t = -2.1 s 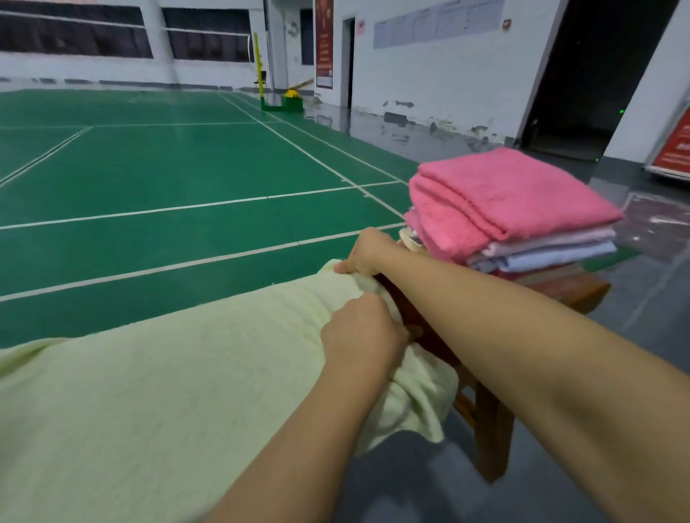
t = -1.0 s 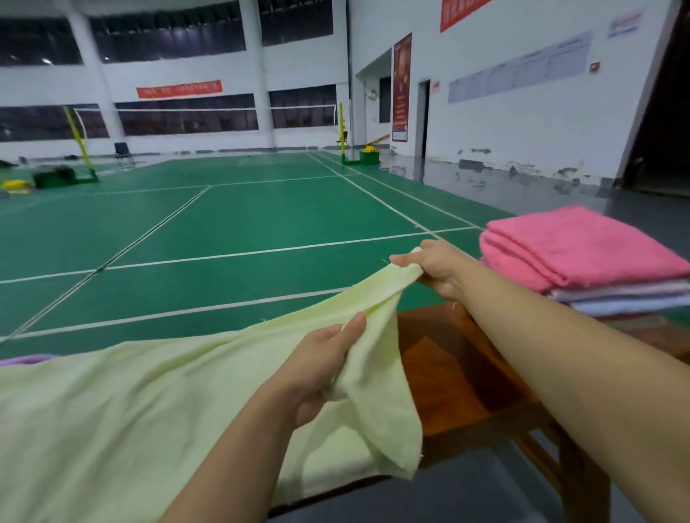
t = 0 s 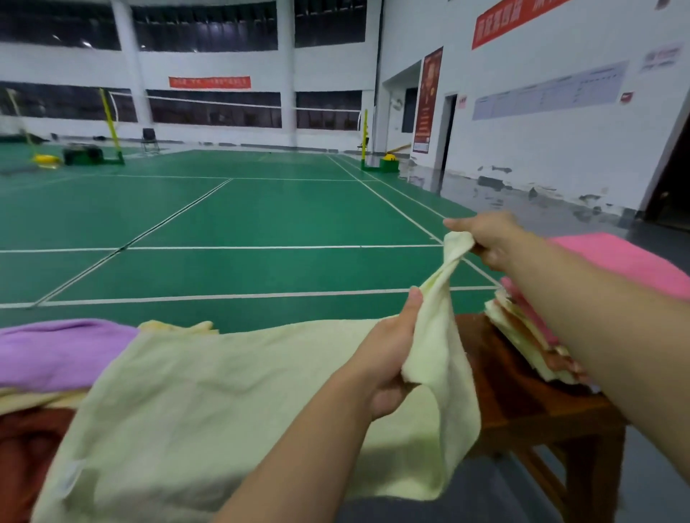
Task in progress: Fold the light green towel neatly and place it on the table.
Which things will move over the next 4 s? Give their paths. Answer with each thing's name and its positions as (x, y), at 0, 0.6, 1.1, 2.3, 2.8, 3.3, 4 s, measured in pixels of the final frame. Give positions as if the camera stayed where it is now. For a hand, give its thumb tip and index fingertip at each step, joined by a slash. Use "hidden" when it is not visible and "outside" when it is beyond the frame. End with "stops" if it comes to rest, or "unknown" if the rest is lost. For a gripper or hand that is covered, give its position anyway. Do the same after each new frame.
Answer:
light green towel: (259, 394) (260, 430) (195, 436) (244, 420) (255, 394) (290, 346) (341, 396)
left hand: (418, 289)/(450, 323) (150, 362)/(188, 400) (66, 482)/outside (118, 349)/(102, 397) (79, 311)/(73, 300) (149, 289)/(117, 235) (300, 351)/(289, 339)
right hand: (440, 225)/(456, 228) (208, 267)/(243, 259) (138, 267)/(179, 271) (351, 358)/(383, 377) (388, 303)/(393, 306) (405, 311)/(422, 260) (405, 347)/(423, 333)

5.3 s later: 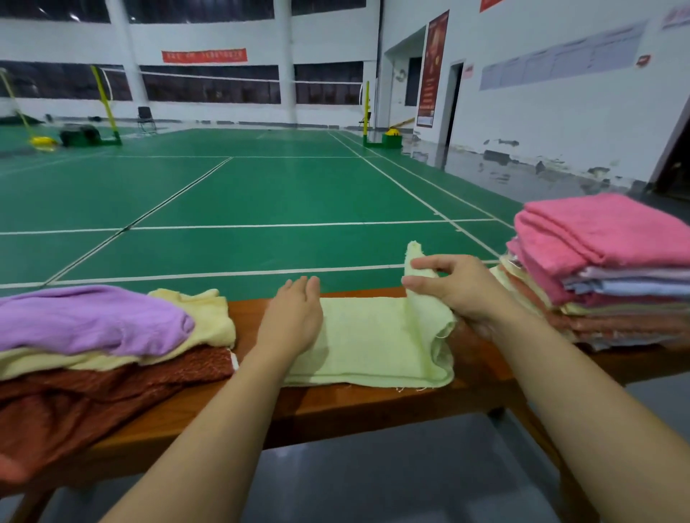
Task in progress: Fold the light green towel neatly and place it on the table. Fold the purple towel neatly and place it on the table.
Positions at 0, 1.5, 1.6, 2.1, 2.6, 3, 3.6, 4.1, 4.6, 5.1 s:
light green towel: (367, 340) (383, 298) (440, 262) outside outside outside outside (593, 239) stops
purple towel: (86, 321) (86, 321) (86, 321) (86, 321) (86, 321) (86, 321) (86, 321) (86, 321) outside outside
left hand: (313, 279)/(310, 283) (325, 268)/(328, 255) (346, 254)/(354, 244) (589, 172)/(562, 164) (594, 217)/(551, 199) (575, 205)/(540, 203) (562, 188)/(527, 187) (331, 238)/(308, 222) (105, 325)/(100, 340) (218, 272)/(224, 292)
right hand: (401, 283)/(408, 266) (399, 267)/(392, 259) (408, 249)/(410, 233) (636, 168)/(637, 166) (644, 208)/(635, 209) (593, 196)/(581, 197) (597, 180)/(586, 177) (371, 227)/(368, 215) (165, 307)/(187, 332) (236, 256)/(231, 294)

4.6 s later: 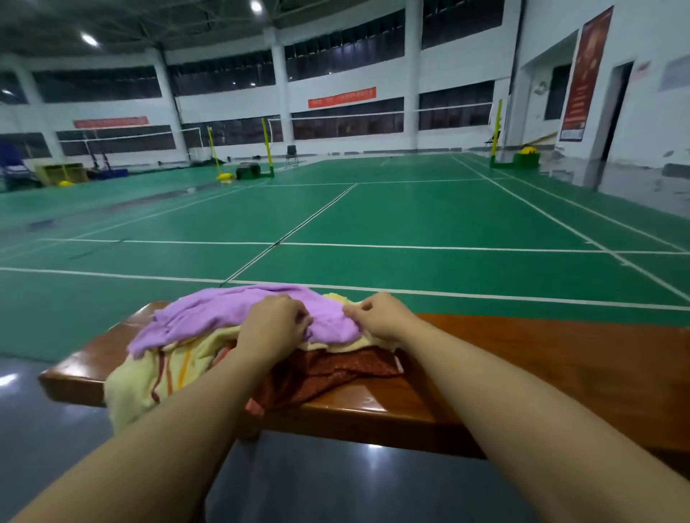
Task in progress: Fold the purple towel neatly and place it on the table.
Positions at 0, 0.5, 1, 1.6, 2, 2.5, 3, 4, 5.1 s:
purple towel: (232, 313) (285, 324) (503, 366) (566, 383) (555, 397) (561, 372) (664, 280) outside (443, 371)
left hand: (308, 315)/(301, 326) (395, 283)/(399, 301) (492, 302)/(505, 304) (370, 319)/(369, 336) (387, 387)/(353, 389) (355, 265)/(376, 277) (293, 190)/(307, 199) (288, 166)/(283, 191) (657, 433)/(640, 417)
right hand: (345, 308)/(360, 331) (407, 271)/(398, 304) (611, 306)/(623, 327) (383, 359)/(398, 363) (392, 343)/(406, 353) (571, 233)/(546, 243) outside outside (636, 322)/(630, 350)

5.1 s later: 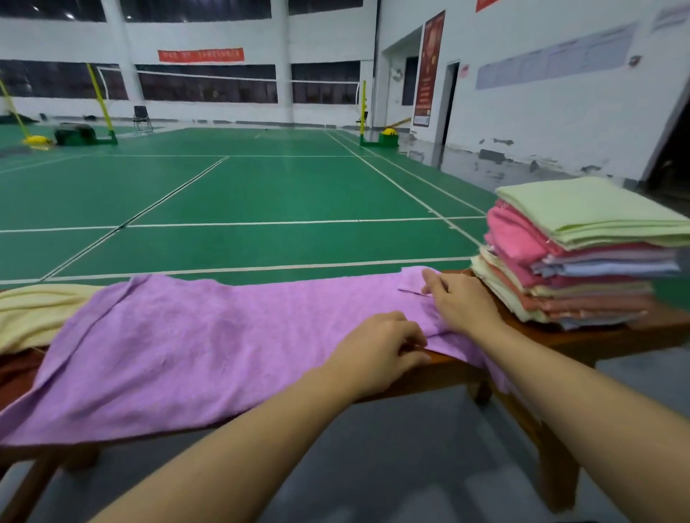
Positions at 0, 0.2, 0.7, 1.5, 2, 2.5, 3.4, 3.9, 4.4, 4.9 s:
purple towel: (237, 340) (257, 339) (279, 340) (295, 342) (286, 341) (236, 348) (164, 366) (222, 354) (219, 355) (238, 277)
left hand: (429, 353)/(422, 344) (450, 359)/(441, 342) (514, 360)/(512, 364) (488, 339)/(484, 339) (482, 310)/(481, 337) (366, 261)/(381, 286) (53, 329)/(41, 345) (113, 302)/(88, 323) (114, 275)/(107, 298) (94, 184)/(117, 211)
right hand: (426, 269)/(426, 292) (448, 293)/(450, 316) (447, 272)/(441, 301) (425, 285)/(431, 289) (437, 251)/(454, 273) (387, 208)/(386, 225) (184, 237)/(178, 255) (297, 304)/(321, 298) (314, 301)/(335, 311) (340, 221)/(346, 218)

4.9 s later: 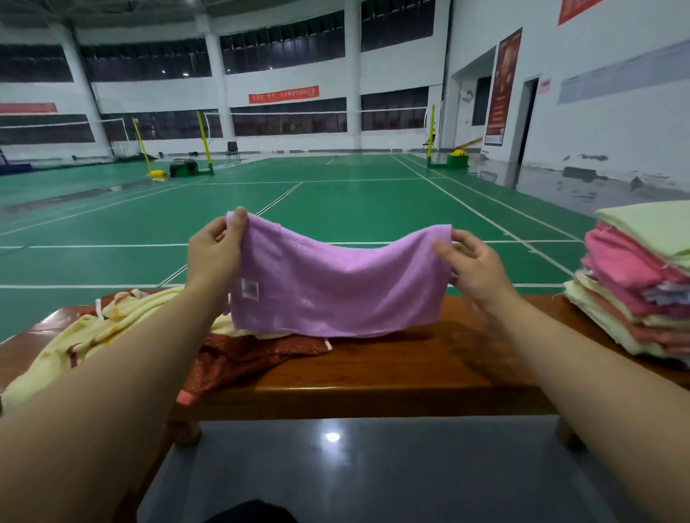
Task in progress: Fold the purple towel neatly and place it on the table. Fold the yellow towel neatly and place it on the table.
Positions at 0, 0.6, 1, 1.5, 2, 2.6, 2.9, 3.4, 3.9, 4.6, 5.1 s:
purple towel: (340, 286) (431, 326) (468, 341) (480, 340) (460, 339) (411, 338) (421, 333) (435, 333) (533, 328) (546, 324) (546, 324)
yellow striped towel: (102, 329) (102, 329) (102, 329) (102, 329) (102, 329) (102, 329) (102, 329) (102, 329) (102, 329) (102, 329) (154, 315)
left hand: (243, 208)/(253, 229) (350, 284)/(345, 278) (397, 295)/(371, 280) (476, 321)/(459, 300) (405, 294)/(401, 297) (347, 281)/(345, 301) (385, 296)/(362, 315) (403, 300)/(383, 307) (505, 302)/(488, 292) (403, 293)/(389, 296) (272, 302)/(264, 306)
right hand: (431, 239)/(435, 237) (515, 300)/(523, 283) (537, 310)/(555, 306) (538, 301)/(552, 321) (490, 248)/(497, 275) (404, 259)/(403, 281) (456, 302)/(481, 326) (459, 302)/(474, 323) (531, 294)/(548, 297) (416, 294)/(423, 291) (298, 303)/(308, 310)

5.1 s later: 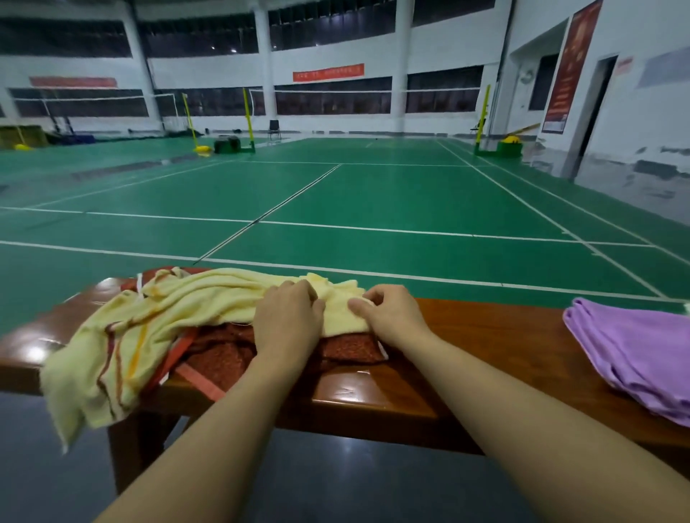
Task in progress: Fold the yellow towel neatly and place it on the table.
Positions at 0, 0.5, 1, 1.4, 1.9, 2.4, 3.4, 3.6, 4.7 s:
yellow striped towel: (194, 305) (344, 338) (461, 351) (440, 356) (450, 350) (471, 347) (420, 295) (419, 306) (425, 298)
left hand: (321, 296)/(310, 299) (483, 309)/(473, 307) (440, 332)/(424, 298) (393, 292)/(365, 283) (384, 303)/(363, 312) (385, 264)/(376, 278) (209, 194)/(197, 218) (219, 187)/(209, 210) (283, 201)/(277, 216)
right hand: (349, 300)/(359, 308) (563, 264)/(554, 270) (573, 288)/(589, 306) (483, 296)/(496, 290) (491, 272)/(511, 287) (568, 193)/(548, 211) (687, 200)/outside (689, 194)/outside (623, 209)/(621, 221)

